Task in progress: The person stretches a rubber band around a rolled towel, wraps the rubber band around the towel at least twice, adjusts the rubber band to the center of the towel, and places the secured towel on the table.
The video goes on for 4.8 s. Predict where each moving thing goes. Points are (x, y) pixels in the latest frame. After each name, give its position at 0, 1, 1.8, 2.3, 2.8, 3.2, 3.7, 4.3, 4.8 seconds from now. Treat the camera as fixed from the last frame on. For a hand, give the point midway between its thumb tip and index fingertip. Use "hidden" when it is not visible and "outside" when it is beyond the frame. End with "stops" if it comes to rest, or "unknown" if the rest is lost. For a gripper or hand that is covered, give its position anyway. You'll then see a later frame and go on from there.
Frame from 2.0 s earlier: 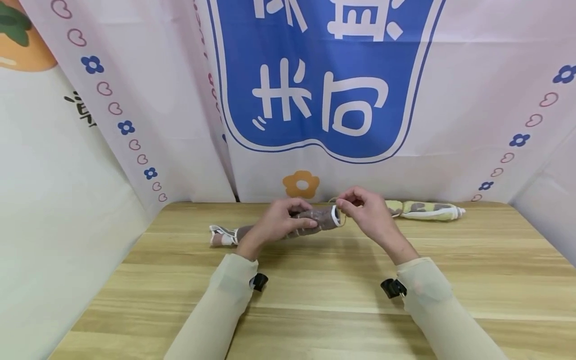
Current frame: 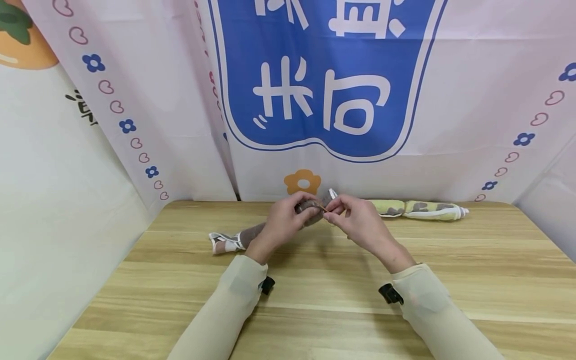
rolled brown towel: (279, 226) (282, 217) (283, 215) (279, 218) (281, 219) (291, 224) (292, 228) (280, 220) (275, 216)
yellow rubber band: (324, 210) (328, 200) (321, 207) (312, 205) (313, 201) (328, 203) (342, 208) (313, 200) (317, 204)
left hand: (310, 205) (304, 192) (302, 191) (300, 192) (303, 193) (318, 201) (326, 207) (302, 189) (291, 183)
right hand: (318, 215) (332, 215) (319, 229) (306, 227) (308, 205) (322, 196) (330, 189) (305, 208) (314, 197)

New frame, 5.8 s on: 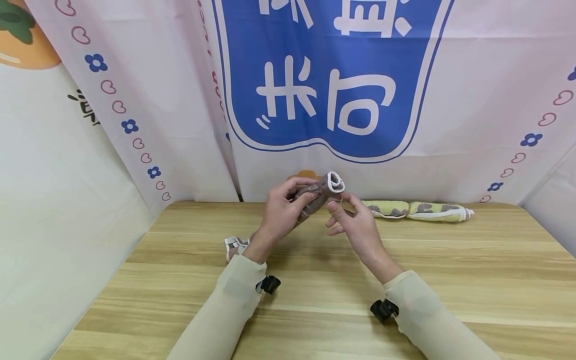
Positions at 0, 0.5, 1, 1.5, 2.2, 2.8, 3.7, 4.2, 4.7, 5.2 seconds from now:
rolled brown towel: (290, 217) (292, 219) (293, 220) (293, 222) (285, 229) (288, 230) (293, 227) (295, 222) (294, 220) (301, 225)
yellow rubber band: (332, 198) (337, 200) (338, 203) (335, 202) (339, 208) (337, 216) (337, 222) (330, 205) (325, 198) (331, 203)
left hand: (308, 188) (311, 192) (313, 194) (317, 200) (323, 212) (327, 215) (318, 207) (309, 191) (306, 185) (314, 191)
right hand: (322, 197) (327, 196) (332, 190) (330, 193) (322, 208) (321, 216) (325, 218) (325, 217) (327, 214) (340, 220)

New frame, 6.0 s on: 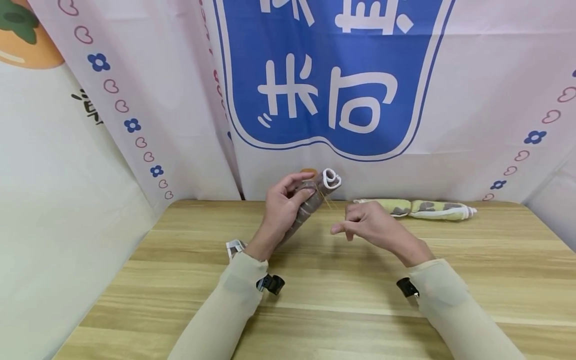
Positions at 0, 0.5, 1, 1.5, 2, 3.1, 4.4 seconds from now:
yellow rubber band: (327, 203) (321, 203) (323, 207) (326, 208) (324, 211) (334, 201) (347, 208)
left hand: (306, 183) (306, 188) (304, 187) (301, 186) (301, 187) (309, 184) (324, 211)
right hand: (334, 235) (312, 228) (307, 214) (320, 193) (314, 205) (323, 195) (327, 204)

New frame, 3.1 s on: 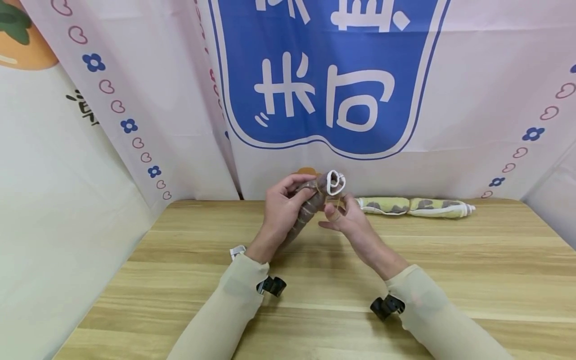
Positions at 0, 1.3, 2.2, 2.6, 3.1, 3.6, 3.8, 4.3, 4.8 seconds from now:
rolled brown towel: (295, 222) (287, 219) (285, 233) (286, 231) (294, 232) stops
yellow rubber band: (331, 200) (344, 207) (334, 228) (336, 228) (331, 225) (327, 213) (323, 206) (324, 201) (326, 193)
left hand: (307, 183) (322, 210) (326, 219) (321, 217) (317, 213) (315, 201) (312, 197) stops
right hand: (321, 195) (325, 203) (319, 229) (322, 225) (315, 220) (313, 216) (313, 214) (317, 207) (328, 194)

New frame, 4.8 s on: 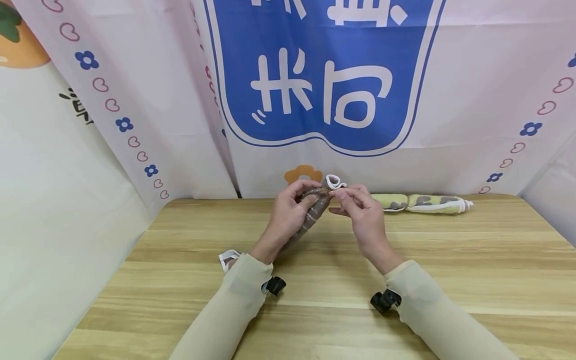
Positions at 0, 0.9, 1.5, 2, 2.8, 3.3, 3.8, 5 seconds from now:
rolled brown towel: (293, 226) (294, 225) (297, 229) (299, 230) (306, 240) (318, 245) (335, 251) (329, 257)

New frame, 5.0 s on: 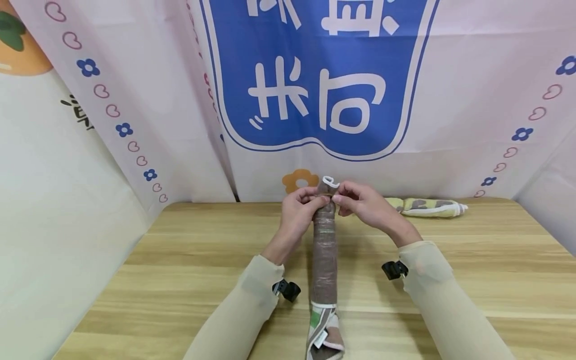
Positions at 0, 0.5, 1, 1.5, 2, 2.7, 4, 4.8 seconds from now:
rolled brown towel: (325, 260) (321, 260) (322, 260) (323, 260) (320, 260) (335, 262) (342, 260) (337, 256)
yellow rubber band: (326, 196) (325, 202) (323, 196) (324, 196) (326, 194) (321, 202) (321, 200) (314, 199)
left hand: (319, 195) (313, 196) (316, 195) (317, 196) (311, 192) (306, 195) (306, 189) (300, 189)
right hand: (327, 200) (321, 212) (322, 200) (322, 199) (317, 207) (313, 212) (309, 210) (305, 208)

